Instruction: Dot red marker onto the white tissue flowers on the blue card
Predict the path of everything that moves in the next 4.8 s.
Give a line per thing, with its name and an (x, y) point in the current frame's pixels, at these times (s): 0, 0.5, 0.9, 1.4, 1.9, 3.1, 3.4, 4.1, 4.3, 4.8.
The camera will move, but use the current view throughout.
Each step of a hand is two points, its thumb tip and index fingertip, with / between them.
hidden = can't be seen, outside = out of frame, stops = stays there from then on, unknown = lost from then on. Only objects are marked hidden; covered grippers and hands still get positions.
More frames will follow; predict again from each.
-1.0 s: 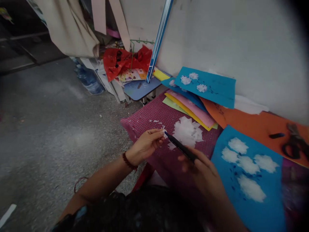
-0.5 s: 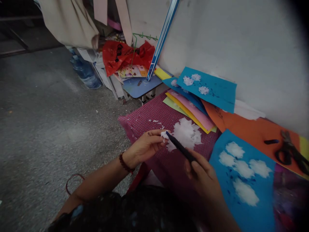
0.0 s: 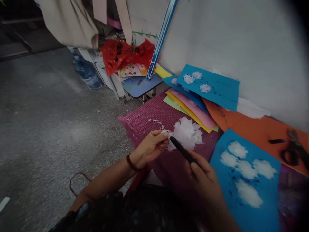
black marker pen: (184, 151) (184, 151) (190, 147) (188, 147) (187, 148) (181, 154) (182, 156) (183, 157) (187, 159) (191, 161)
ink-stained white tissue scrap: (166, 133) (165, 127) (154, 119) (155, 120) (155, 122) (173, 144) (168, 133) (171, 147) (175, 144) (179, 147)
left hand: (171, 135)/(169, 134) (163, 121)/(159, 124) (155, 116)/(153, 120) (156, 124)/(159, 123) (153, 123)/(155, 124) (178, 143)/(173, 142) (171, 136)/(166, 134) (175, 147)/(170, 146) (177, 144)/(171, 142) (182, 148)/(176, 146)
right hand: (189, 161)/(184, 152) (194, 164)/(188, 153) (198, 160)/(194, 148) (195, 158)/(191, 148) (194, 159)/(189, 149) (189, 163)/(180, 166) (191, 164)/(182, 167) (186, 167)/(181, 154) (191, 170)/(186, 157) (192, 170)/(190, 163)

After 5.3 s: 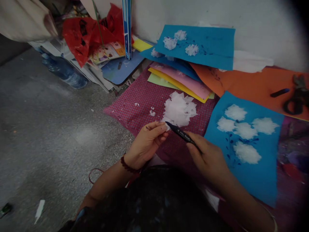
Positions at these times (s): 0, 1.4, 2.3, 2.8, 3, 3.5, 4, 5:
black marker pen: (182, 135) (187, 135) (182, 135) (194, 130) (189, 132) (187, 132) (187, 130) (182, 141)
ink-stained white tissue scrap: (167, 126) (163, 122) (164, 121) (142, 105) (139, 108) (139, 110) stops
ink-stained white tissue scrap: hidden (152, 114) (152, 114) (152, 114) (152, 114) (154, 114) (156, 115) (164, 130)
left hand: (171, 127)/(166, 126) (165, 124)/(160, 126) (168, 123)/(163, 122) (144, 105)/(140, 110) (141, 109)/(139, 113) (152, 113)/(152, 116) (155, 119)/(154, 123) (170, 132)/(163, 132)
right hand: (187, 144)/(180, 133) (190, 143)/(185, 136) (183, 143)/(175, 131) (194, 139)/(188, 125) (192, 139)/(186, 128) (188, 138)/(183, 128) (187, 139)/(182, 129) (187, 150)/(177, 140)

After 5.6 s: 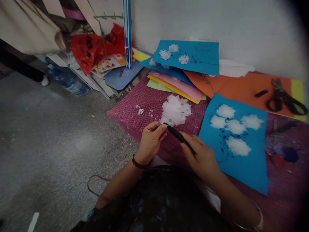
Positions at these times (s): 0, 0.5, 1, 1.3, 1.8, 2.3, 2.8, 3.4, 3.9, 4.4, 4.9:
black marker pen: (180, 137) (181, 143) (182, 142) (181, 145) (184, 142) (180, 134) (173, 131) (180, 138) (197, 137) (186, 136) (183, 136)
ink-stained white tissue scrap: (163, 124) (164, 130) (163, 130) (163, 132) (137, 108) (140, 111) stops
left hand: (169, 125)/(163, 127) (167, 131)/(161, 136) (169, 132)/(161, 133) (169, 134)/(160, 139) (138, 111)/(130, 117) (140, 106)/(135, 108) (156, 115)/(152, 118) (161, 125)/(162, 129) (152, 118)/(149, 124) (158, 124)/(157, 127) (160, 124)/(163, 122)
right hand: (182, 144)/(177, 133) (183, 147)/(177, 138) (184, 148)/(177, 138) (183, 151)/(177, 140) (186, 147)/(179, 141) (182, 139)/(177, 134) (177, 137)/(171, 133) (182, 144)/(176, 135) (197, 143)/(192, 134) (188, 141)/(183, 134) (186, 141)/(178, 135)

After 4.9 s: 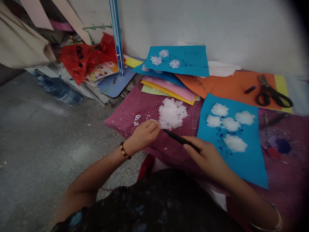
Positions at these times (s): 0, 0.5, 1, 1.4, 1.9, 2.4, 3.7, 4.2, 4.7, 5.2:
black marker pen: (182, 139) (209, 135) (248, 135) outside outside hidden outside outside outside outside
left hand: (157, 130)/(160, 127) (163, 112)/(163, 113) (149, 121)/(153, 123) (163, 108)/(168, 102) (203, 159)/(216, 158) (204, 149)/(210, 153) (218, 163)/(209, 154) (218, 142)/(215, 142) (220, 140)/(215, 142) (220, 139)/(216, 142)
right hand: (185, 145)/(177, 139) (216, 142)/(211, 134) (252, 157)/(251, 142) outside outside unknown

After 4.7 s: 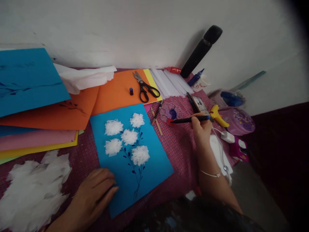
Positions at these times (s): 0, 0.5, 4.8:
black marker pen: (191, 119) (194, 118) (160, 110)
right hand: (193, 117)/(192, 118) (199, 113)/(198, 117) (165, 104)/(165, 109)

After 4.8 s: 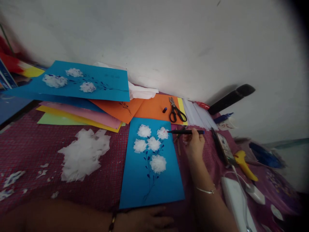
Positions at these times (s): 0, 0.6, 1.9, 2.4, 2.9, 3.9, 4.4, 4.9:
black marker pen: (186, 131) (190, 129) (178, 125) (179, 130) (180, 131) (190, 130) (187, 135) hidden
right hand: (192, 128)/(190, 132) (198, 127)/(193, 131) (180, 128)/(180, 126) (180, 129)/(180, 128) (183, 129)/(182, 130) (192, 128)/(190, 129) (191, 130)/(190, 132) unknown

